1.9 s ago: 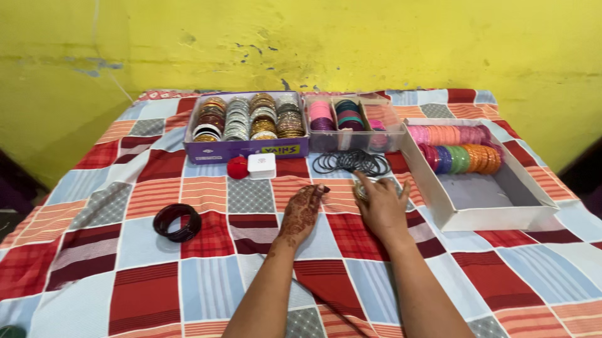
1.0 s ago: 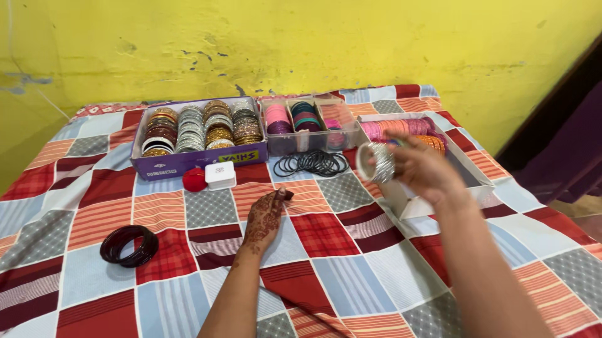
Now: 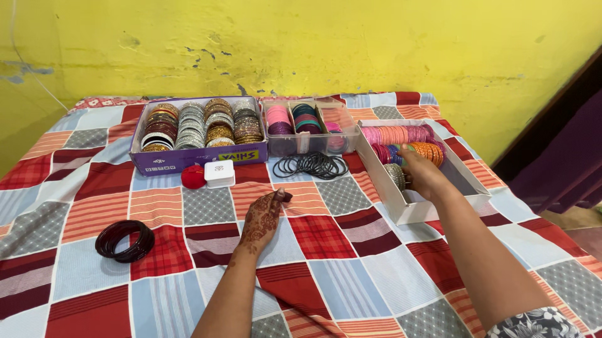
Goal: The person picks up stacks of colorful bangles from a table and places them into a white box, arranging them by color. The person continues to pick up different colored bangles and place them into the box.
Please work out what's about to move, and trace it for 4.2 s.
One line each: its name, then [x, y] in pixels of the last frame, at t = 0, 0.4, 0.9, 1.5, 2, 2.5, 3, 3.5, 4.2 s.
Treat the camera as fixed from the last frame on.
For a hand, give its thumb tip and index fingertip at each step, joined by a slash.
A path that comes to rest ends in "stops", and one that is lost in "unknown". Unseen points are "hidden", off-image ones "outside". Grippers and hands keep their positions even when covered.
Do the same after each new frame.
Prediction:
bunch of thin black bangles: [309, 166] [309, 166] [309, 166] [311, 165] [322, 164] [327, 166] [328, 166] [315, 168] [297, 174]
left hand: [281, 188]/[289, 200] [281, 188]/[290, 200] [280, 188]/[288, 198] [280, 187]/[287, 199] [282, 187]/[286, 199] [283, 187]/[287, 202] [282, 186]/[289, 199] [282, 185]/[289, 198] [283, 181]/[274, 172]
right hand: [404, 146]/[398, 152] [402, 144]/[402, 147] [341, 154]/[337, 148] [303, 171]/[304, 164] [307, 172]/[315, 158] [310, 177]/[316, 154] [318, 178]/[327, 158] [323, 173]/[325, 168] [296, 170]/[297, 173]

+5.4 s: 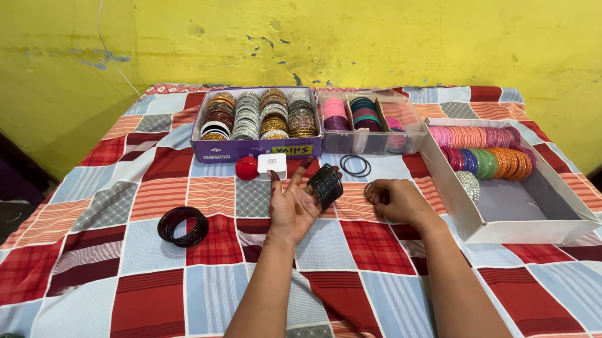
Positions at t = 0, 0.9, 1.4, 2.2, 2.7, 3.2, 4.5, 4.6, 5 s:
bunch of thin black bangles: [325, 186] [321, 190] [335, 197] [336, 195] [334, 196] [337, 197] [346, 197] [350, 197] [358, 196]
left hand: [268, 170]/[310, 158] [278, 172]/[314, 166] [296, 173]/[329, 171] [302, 172]/[332, 172] [301, 172]/[333, 172] [300, 173]/[335, 173] [303, 176]/[335, 172] [302, 174]/[332, 173] [295, 172]/[328, 172]
right hand: [376, 204]/[371, 195] [360, 184]/[363, 166] [357, 204]/[362, 175] [366, 194]/[362, 191] [367, 197]/[368, 192] [368, 195]/[366, 181] [356, 208]/[366, 172] [360, 206]/[372, 169] [366, 210]/[377, 171]

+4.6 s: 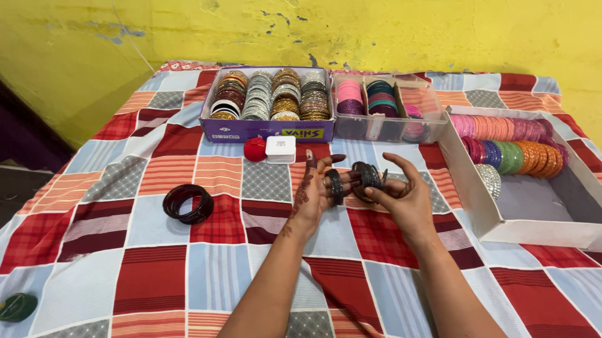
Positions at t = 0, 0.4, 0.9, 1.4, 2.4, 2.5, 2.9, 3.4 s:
bunch of thin black bangles: [357, 183] [366, 182] [364, 183] [354, 189] [344, 178] [340, 176] [342, 186] [349, 185]
left hand: [309, 156]/[341, 157] [303, 154]/[337, 156] [305, 154]/[338, 159] [305, 156]/[347, 154] [287, 151]/[334, 141] [294, 155]/[332, 145] [300, 157]/[338, 155] [302, 156]/[341, 152]
right hand: [367, 192]/[383, 155] [374, 197]/[388, 158] [376, 195]/[391, 153] [359, 205]/[372, 151] [371, 206]/[374, 197] [370, 196]/[373, 190] [371, 187]/[369, 183] [373, 177]/[354, 183]

